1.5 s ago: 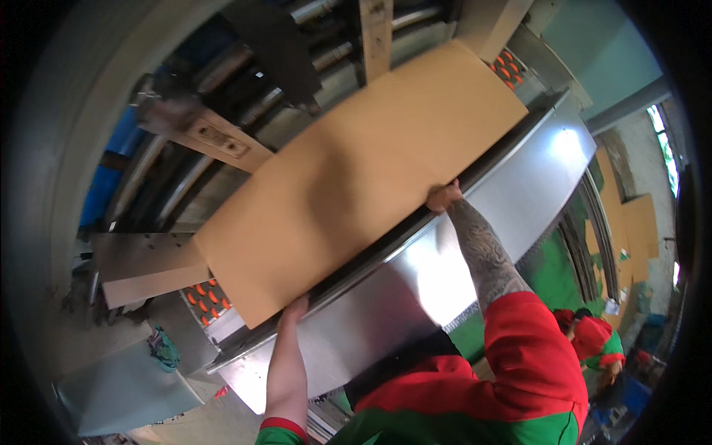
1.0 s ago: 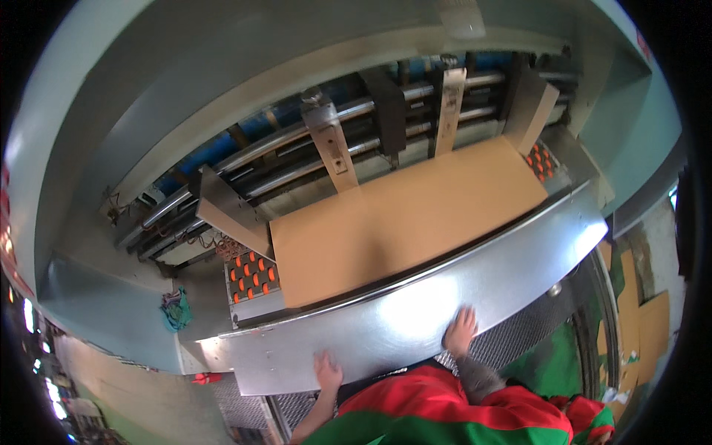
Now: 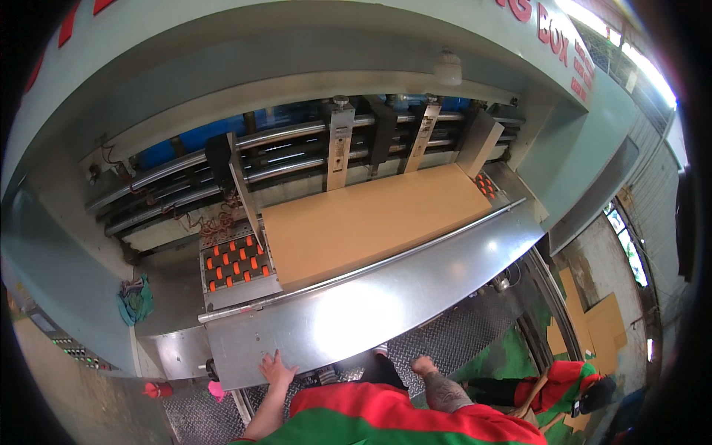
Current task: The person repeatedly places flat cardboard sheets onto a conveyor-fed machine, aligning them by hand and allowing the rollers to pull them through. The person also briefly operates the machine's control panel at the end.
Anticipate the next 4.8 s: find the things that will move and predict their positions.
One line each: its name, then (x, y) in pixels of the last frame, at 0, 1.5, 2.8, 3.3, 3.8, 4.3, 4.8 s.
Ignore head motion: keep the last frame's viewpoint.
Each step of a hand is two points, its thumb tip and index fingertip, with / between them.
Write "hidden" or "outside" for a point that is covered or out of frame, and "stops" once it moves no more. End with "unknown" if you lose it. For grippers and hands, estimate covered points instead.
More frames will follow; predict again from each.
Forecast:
right hand: (411, 361)/(419, 359) (386, 371)/(389, 368) stops

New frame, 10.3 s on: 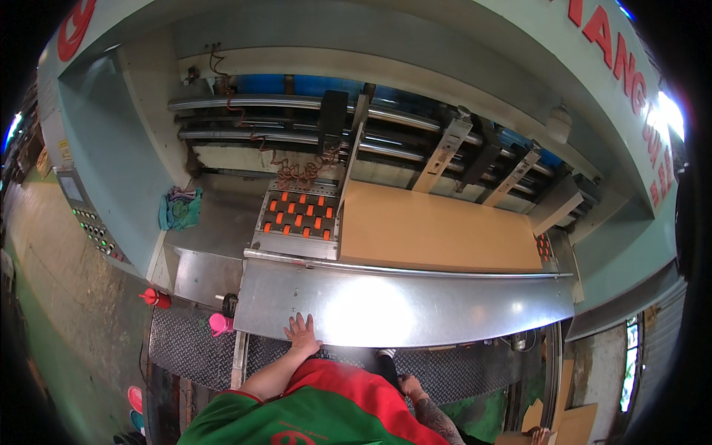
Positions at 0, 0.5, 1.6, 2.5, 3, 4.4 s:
stack of brown cardboard sheets: hidden (552, 424) (552, 424) (455, 317) (464, 294) (449, 283)
right hand: (396, 378)/(398, 378) (396, 379)/(397, 379) (396, 379)/(397, 378) (435, 327)/(438, 318) (496, 304)/(516, 272) (506, 293)/(512, 248)

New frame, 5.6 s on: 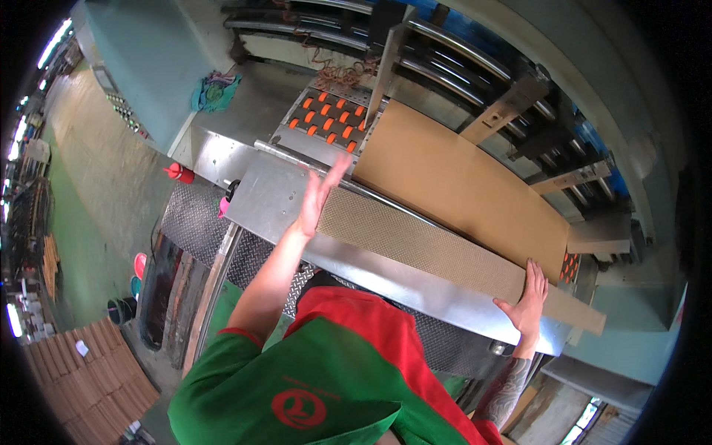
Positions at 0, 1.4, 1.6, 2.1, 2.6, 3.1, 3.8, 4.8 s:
stack of brown cardboard sheets: (456, 256) (460, 267) (458, 273) (448, 266) (467, 256) (469, 245) (459, 246) (479, 200)
left hand: (293, 165)/(324, 147) (296, 203)/(337, 189) (285, 256)/(292, 193) (249, 220)/(251, 188) (236, 188)/(247, 162) (242, 182)/(251, 171) (298, 262)/(296, 263) (349, 160)/(346, 165)
right hand: (499, 303)/(532, 261) (430, 279)/(456, 238) (445, 299)/(472, 249) (604, 344)/(627, 314) (495, 307)/(491, 285) (501, 314)/(494, 296) (513, 307)/(495, 303) (524, 253)/(513, 249)

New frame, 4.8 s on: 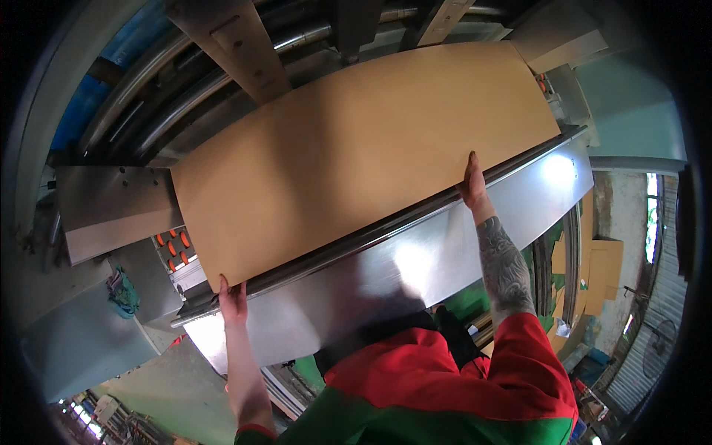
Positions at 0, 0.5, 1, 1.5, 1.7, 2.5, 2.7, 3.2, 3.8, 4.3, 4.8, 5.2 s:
stack of brown cardboard sheets: (362, 154) (367, 149) (374, 146) (375, 146) (375, 144) (385, 142) (375, 145) (352, 129) stops
left hand: (218, 277)/(225, 269) (210, 269)/(221, 257) (290, 270)/(287, 266) (282, 259)/(275, 255) (283, 263)/(279, 256) (280, 259)/(270, 255) (280, 261)/(274, 259) (294, 271)/(284, 262) (291, 339)/(269, 327) (276, 342)/(251, 330) stops
right hand: (474, 150)/(456, 149) (467, 151)/(456, 151) (449, 199)/(448, 195) (425, 190)/(427, 190) (421, 190)/(423, 187) (473, 168)/(471, 162) (464, 171)/(465, 168) (458, 186)/(462, 170) (423, 288)/(432, 269) (370, 342)/(378, 330) (381, 334)/(386, 326) (366, 339)/(370, 330)

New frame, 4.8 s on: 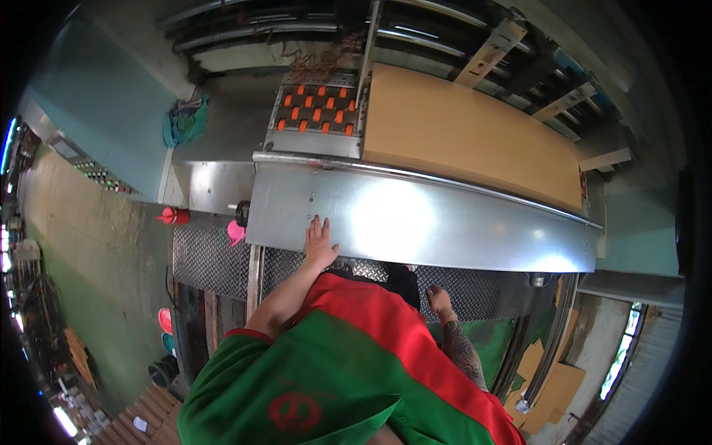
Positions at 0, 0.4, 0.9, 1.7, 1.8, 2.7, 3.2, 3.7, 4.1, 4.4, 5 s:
right hand: (424, 291)/(427, 291) (412, 289)/(415, 285) stops

